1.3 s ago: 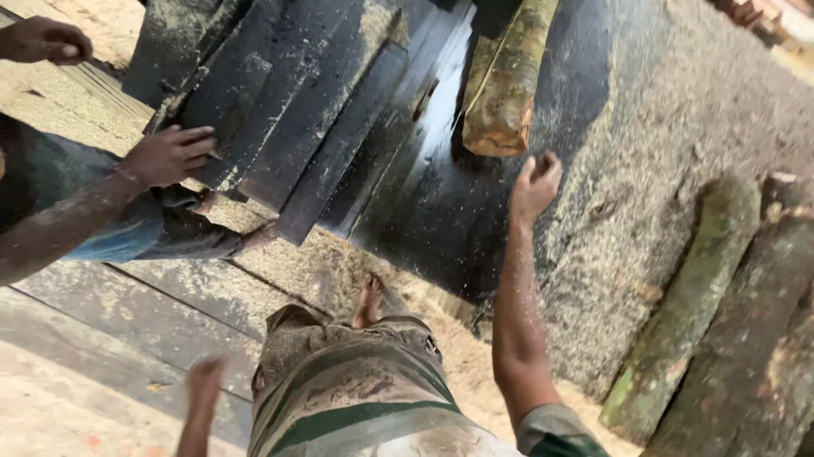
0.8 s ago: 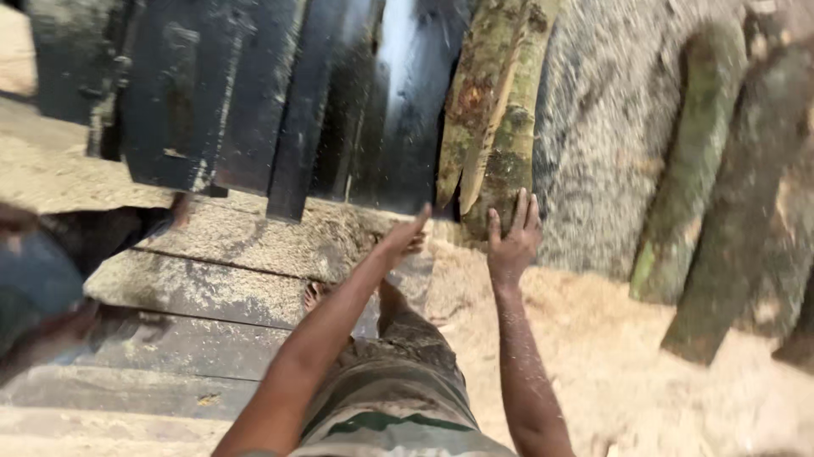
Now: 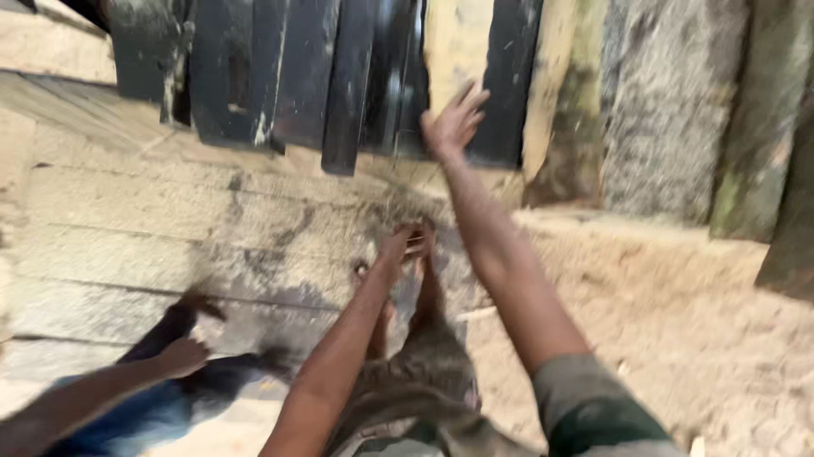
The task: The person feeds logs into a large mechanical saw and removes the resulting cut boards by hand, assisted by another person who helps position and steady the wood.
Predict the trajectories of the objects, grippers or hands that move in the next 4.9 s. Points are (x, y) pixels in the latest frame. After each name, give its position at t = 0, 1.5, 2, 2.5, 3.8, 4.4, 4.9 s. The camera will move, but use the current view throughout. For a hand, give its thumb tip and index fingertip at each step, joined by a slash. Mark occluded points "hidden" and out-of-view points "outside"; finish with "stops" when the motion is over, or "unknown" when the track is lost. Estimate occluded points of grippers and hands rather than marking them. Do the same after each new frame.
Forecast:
bark-covered wood slab: (458, 51) (393, 151) (393, 96) (417, 65) (444, 173) (384, 153) (382, 120)
left hand: (410, 237)/(416, 236) (388, 251)/(390, 259) (392, 198)/(386, 227) (334, 321)/(336, 328) (387, 313)/(383, 310) (362, 271)/(374, 282) (357, 222)/(372, 225)
right hand: (421, 127)/(471, 95) (402, 204)/(428, 185) (408, 116)/(431, 100) (440, 46)/(454, 33) (413, 215)/(468, 193) (360, 177)/(405, 153) (483, 171)/(525, 142)

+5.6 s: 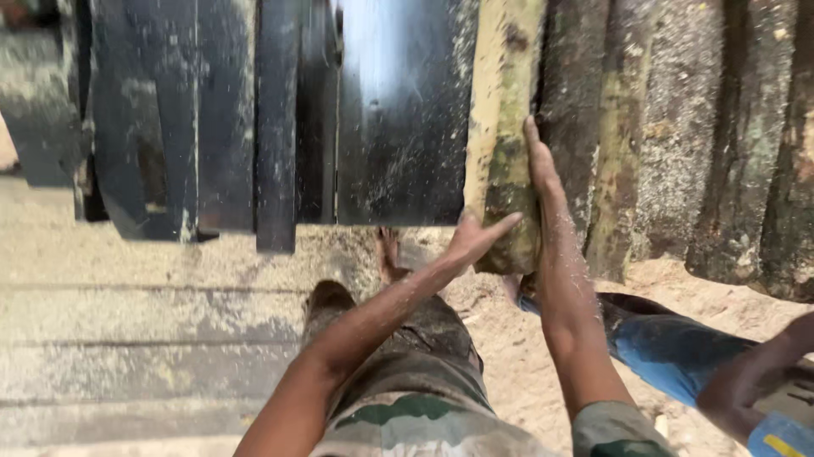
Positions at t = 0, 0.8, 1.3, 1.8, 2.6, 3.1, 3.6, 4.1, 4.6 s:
thick mossy log with reddish patches: (505, 133) (385, 223) (377, 196) (370, 117) (332, 54) (323, 32) (349, 7) outside outside
left hand: (518, 222)/(481, 207) (352, 358)/(365, 338) (355, 309)/(359, 307) (384, 256)/(345, 225) (360, 172)/(311, 130) (318, 138)/(313, 98) (335, 85)/(307, 67) (334, 252)/(333, 250) (301, 246)/(265, 248)
right hand: (528, 121)/(512, 124) (411, 316)/(413, 305) (397, 273)/(396, 268) (391, 215)/(416, 201) (364, 129)/(394, 108) (370, 89)/(383, 67) (401, 23)/(404, 20) outside (281, 180)/(310, 146)

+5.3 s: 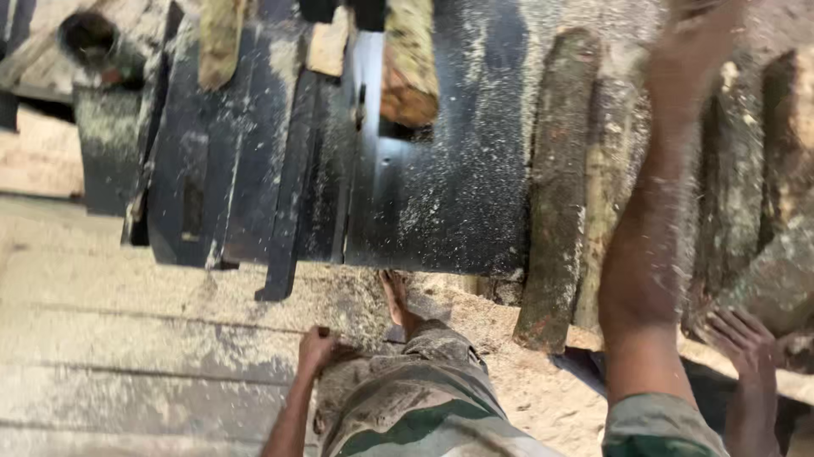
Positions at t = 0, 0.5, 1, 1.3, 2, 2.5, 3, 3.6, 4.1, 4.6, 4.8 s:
thick mossy log with reddish patches: (410, 57) (407, 217) (364, 306) (336, 285) (335, 200) (330, 118) (332, 101) hidden hidden hidden hidden
slim dark brown log: (557, 190) (557, 190) (557, 190) (557, 190) (557, 190) (557, 190) (539, 200) (526, 214) (491, 214) (443, 211) (426, 219)
left hand: (341, 327)/(328, 327) (364, 320)/(371, 327) (313, 403)/(324, 435) (302, 394)/(317, 421) (309, 313)/(306, 296) (307, 140)/(310, 136) (287, 102)/(285, 98) (365, 371)/(363, 368) (497, 343)/(447, 318) (390, 328)/(400, 318) (412, 333)/(409, 324)
right hand: (601, 81)/(642, 63) (388, 280)/(433, 227) (372, 347)/(395, 329) (347, 331)/(373, 309) (328, 264)/(382, 244) (393, 194)/(397, 182) (544, 304)/(556, 300) (536, 324)/(515, 309) (453, 359)/(466, 339) (452, 333)/(467, 302) (418, 307)/(434, 280)

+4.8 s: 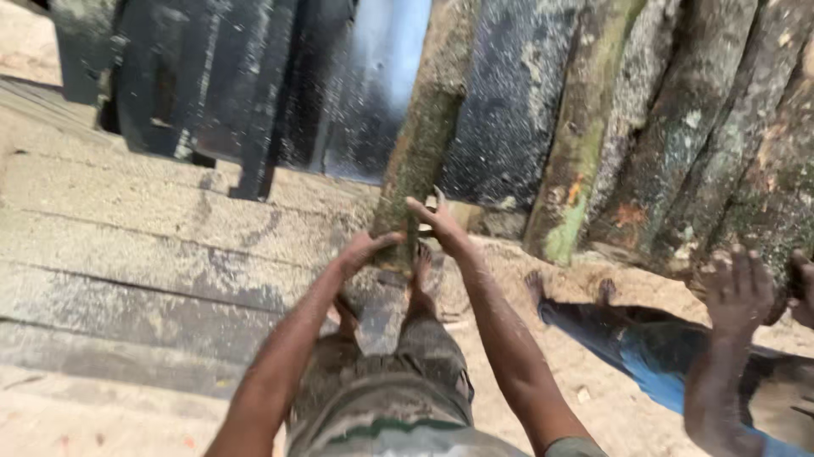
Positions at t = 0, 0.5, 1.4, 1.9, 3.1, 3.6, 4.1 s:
slim dark brown log: (426, 127) (411, 199) (375, 161) (381, 73) (398, 15) outside outside
left hand: (397, 237)/(397, 235) (374, 364)/(373, 333) (348, 324)/(353, 295) (375, 225)/(363, 200) (415, 106)/(370, 111) (395, 166)/(374, 154) (341, 271)/(335, 271)
right hand: (407, 212)/(428, 194) (355, 324)/(395, 295) (336, 282)/(368, 259) (360, 179)/(388, 169) (413, 73)/(410, 81) (435, 14)/(439, 18) outside

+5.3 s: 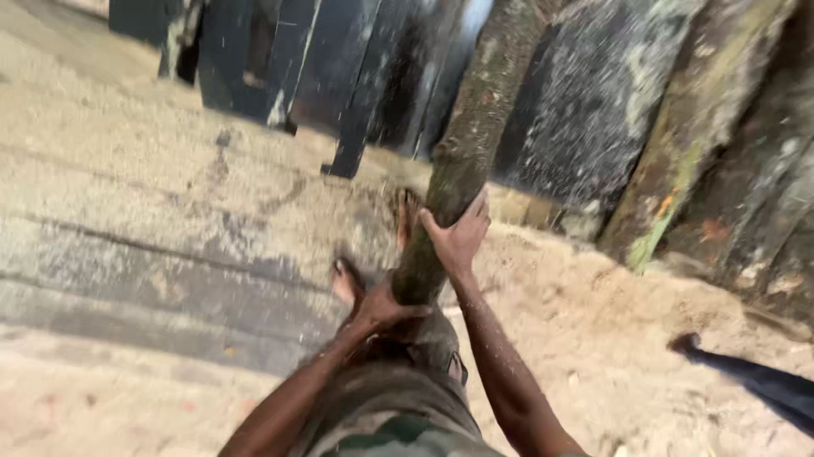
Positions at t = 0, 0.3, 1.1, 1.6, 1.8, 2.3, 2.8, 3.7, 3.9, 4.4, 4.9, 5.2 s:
slim dark brown log: (468, 146) (439, 174) (445, 96) (464, 57) (467, 59) (479, 38) outside (515, 21) (499, 84) (412, 191) (395, 151) (408, 108)
left hand: (431, 311)/(408, 261) (409, 344)/(388, 297) (419, 255)/(380, 207) (453, 165)/(417, 110) (463, 153)/(418, 107) (456, 148)/(423, 131) (447, 161)/(423, 142) (363, 272)/(357, 274) (369, 285)/(362, 283) (366, 335)/(360, 334) (360, 316)/(353, 306) (396, 286)/(348, 224)
right hand: (427, 208)/(488, 185) (424, 253)/(458, 232) (437, 170)/(466, 155) (470, 80)/(495, 70) (476, 70)/(500, 62) (467, 135)/(489, 113) (505, 11)/outside (433, 129)/(430, 119) (466, 101)/(538, 69) (373, 266)/(430, 227) (358, 243)/(415, 200) (367, 202)/(429, 163)

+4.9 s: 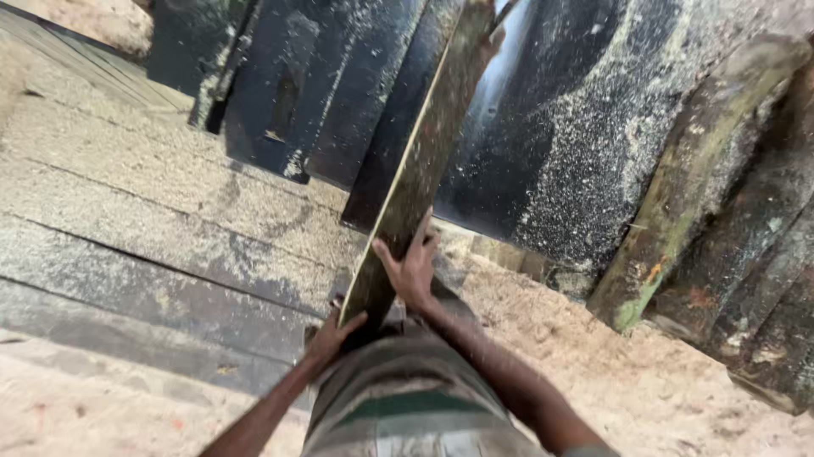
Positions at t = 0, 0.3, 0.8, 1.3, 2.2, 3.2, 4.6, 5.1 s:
slim dark brown log: (424, 159) (443, 119) (461, 64) (470, 48) hidden hidden hidden hidden
curved greenish log with orange mark: (680, 178) (680, 178) (680, 178) (680, 178) (678, 220) (510, 242) (498, 111) (521, 72)
left hand: (367, 317)/(360, 308) (408, 288)/(370, 223) (447, 188)/(421, 116) (471, 120)/(433, 60) (586, 274)/(560, 270) (425, 399)/(414, 371) (449, 263)/(430, 249) (490, 212)/(442, 170)
right hand: (377, 242)/(435, 208) (389, 204)/(452, 175) (428, 123)/(473, 116) (528, 277)/(533, 272) (592, 277)/(569, 265) (430, 352)/(457, 323) (440, 209)/(483, 183) (482, 137)/(516, 120)

